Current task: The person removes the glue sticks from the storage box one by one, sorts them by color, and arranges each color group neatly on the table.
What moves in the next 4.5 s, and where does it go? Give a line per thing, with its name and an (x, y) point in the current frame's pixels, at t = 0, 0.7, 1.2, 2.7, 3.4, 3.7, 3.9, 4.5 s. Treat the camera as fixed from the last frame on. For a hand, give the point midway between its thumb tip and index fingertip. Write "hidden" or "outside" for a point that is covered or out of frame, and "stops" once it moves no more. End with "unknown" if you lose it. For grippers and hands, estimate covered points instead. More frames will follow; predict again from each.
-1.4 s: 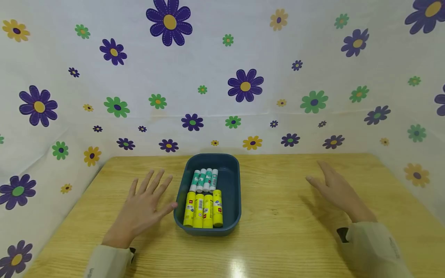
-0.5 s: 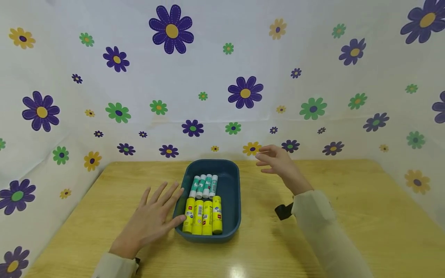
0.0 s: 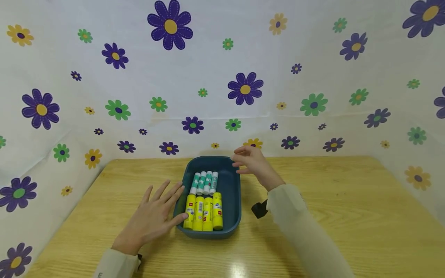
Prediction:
green and white glue stick: (214, 182) (214, 182) (214, 182) (215, 184) (212, 185) (210, 181) (210, 172) (243, 163)
right hand: (234, 154) (219, 166) (216, 173) (214, 170) (212, 179) (211, 174) (212, 164) (245, 157)

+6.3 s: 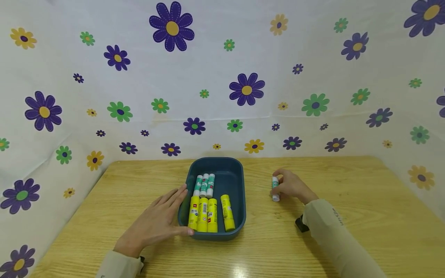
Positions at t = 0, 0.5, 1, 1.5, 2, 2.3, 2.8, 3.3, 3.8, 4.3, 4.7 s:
left hand: (194, 206) (194, 203) (193, 199) (191, 197) unknown
right hand: (272, 184) (273, 183) (271, 169) (238, 146) (217, 156) (215, 162) (213, 168) (213, 174) (210, 177) (207, 179) (209, 170)

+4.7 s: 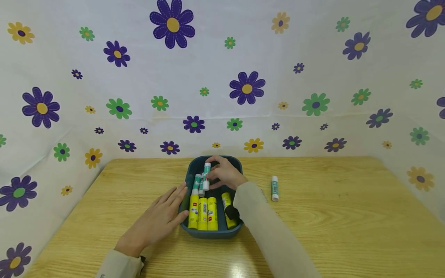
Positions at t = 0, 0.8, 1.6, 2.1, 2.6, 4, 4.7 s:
green and white glue stick: (207, 176) (223, 161) (244, 161) (257, 162) (269, 169) (284, 185) (283, 187)
right hand: (208, 168) (224, 153) (245, 152) (257, 153) (268, 160) (281, 176) (280, 179)

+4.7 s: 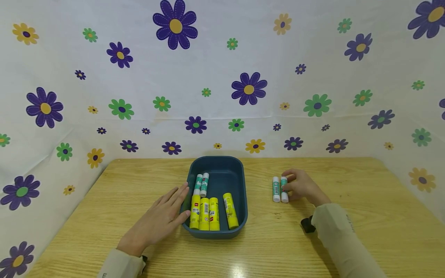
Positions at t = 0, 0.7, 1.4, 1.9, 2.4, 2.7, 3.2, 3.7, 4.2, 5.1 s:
right hand: (282, 182) (284, 174) (269, 153) (249, 148) (226, 151) (216, 158) (211, 167) (211, 171) (207, 175) (203, 175)

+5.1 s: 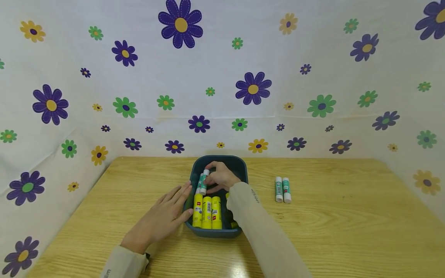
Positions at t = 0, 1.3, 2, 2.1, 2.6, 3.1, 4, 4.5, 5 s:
green and white glue stick: (204, 181) (219, 165) (234, 157) (236, 157) (250, 159) (268, 161) (292, 173) (296, 181) (296, 189)
right hand: (205, 175) (220, 157) (234, 149) (236, 150) (250, 151) (266, 154) (290, 165) (294, 174) (293, 181)

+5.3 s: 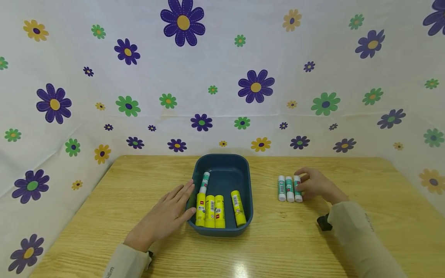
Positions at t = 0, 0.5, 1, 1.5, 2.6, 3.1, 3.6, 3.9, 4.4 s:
right hand: (295, 181) (296, 179) (279, 156) (244, 148) (210, 167) (208, 173) (204, 175) (202, 173) (203, 171)

